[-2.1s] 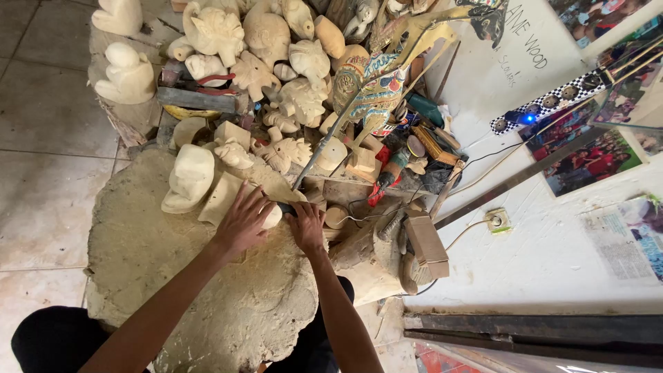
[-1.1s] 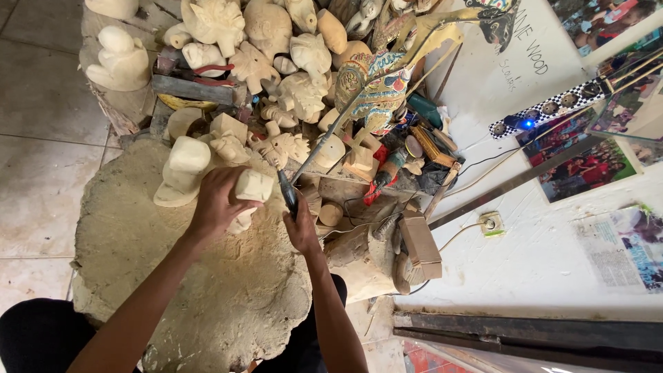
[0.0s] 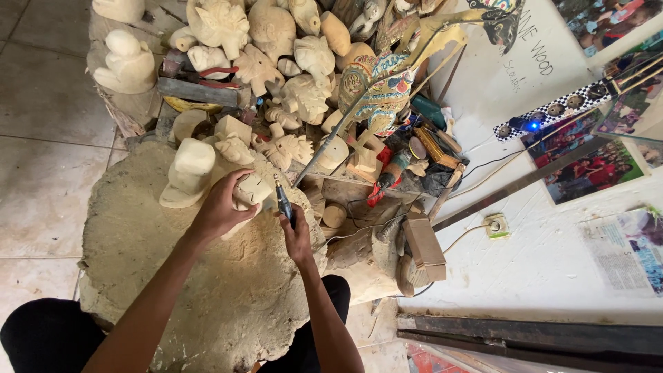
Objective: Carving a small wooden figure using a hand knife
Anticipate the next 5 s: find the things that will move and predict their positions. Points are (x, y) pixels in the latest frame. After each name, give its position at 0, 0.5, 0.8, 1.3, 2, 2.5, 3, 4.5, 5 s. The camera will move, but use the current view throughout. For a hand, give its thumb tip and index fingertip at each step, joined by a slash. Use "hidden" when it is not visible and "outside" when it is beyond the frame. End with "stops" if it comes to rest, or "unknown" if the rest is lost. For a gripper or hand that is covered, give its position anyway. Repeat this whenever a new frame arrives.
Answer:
black-handled carving tool: (284, 203) (288, 203) (286, 207) (281, 207) (274, 212) (273, 211) (272, 211) (273, 208) (277, 205)
left hand: (255, 211)/(252, 171) (268, 211)/(257, 174) (264, 209)/(262, 174) (260, 210)/(251, 168) (257, 211)/(251, 170) (260, 209)/(253, 169) (261, 208)/(253, 168) stops
right hand: (282, 215)/(283, 205) (286, 213)/(286, 202) (281, 215)/(284, 200) (279, 219)/(283, 201) (268, 218)/(276, 206) (267, 218)/(274, 205) (266, 217)/(273, 204) (268, 215)/(277, 201) (274, 210)/(279, 197)

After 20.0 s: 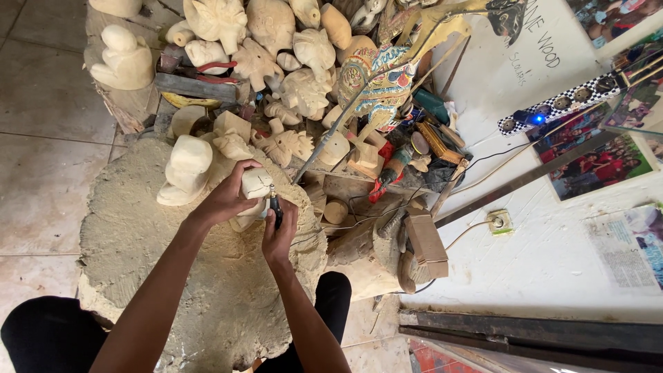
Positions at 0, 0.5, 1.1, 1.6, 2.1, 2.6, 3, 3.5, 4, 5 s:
right hand: (273, 209)/(277, 196) (270, 211)/(274, 198) (269, 212)/(272, 202) (276, 212)/(278, 202) (269, 213)/(270, 203) (263, 216)/(266, 204) (267, 214)/(269, 203) (275, 209)/(277, 199) stops

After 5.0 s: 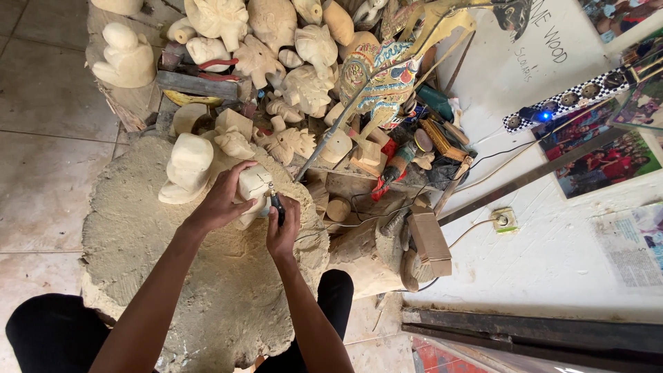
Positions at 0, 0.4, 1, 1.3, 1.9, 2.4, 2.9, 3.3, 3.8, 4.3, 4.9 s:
pale rough-carved wooden figure with marked head: (254, 191) (253, 191) (253, 197) (250, 212) (242, 214) stops
black-handled carving tool: (276, 203) (273, 205) (286, 203) (288, 204) (278, 206) (276, 209) (273, 210) (267, 213) (274, 208) stops
left hand: (254, 206)/(253, 166) (256, 207)/(255, 164) (260, 205)/(248, 169) (252, 204)/(247, 171) (257, 196)/(253, 166) (257, 188)/(261, 166) (255, 186)/(258, 164) (253, 184)/(256, 163) (256, 186)/(259, 164) stops
right hand: (275, 207)/(278, 197) (271, 209)/(274, 199) (282, 206)/(284, 197) (288, 207)/(288, 196) (278, 212)/(278, 202) (277, 212)/(276, 201) (274, 212)/(274, 201) (266, 217)/(266, 204) (276, 212)/(274, 198) (280, 209)/(279, 197) (279, 210)/(279, 197)

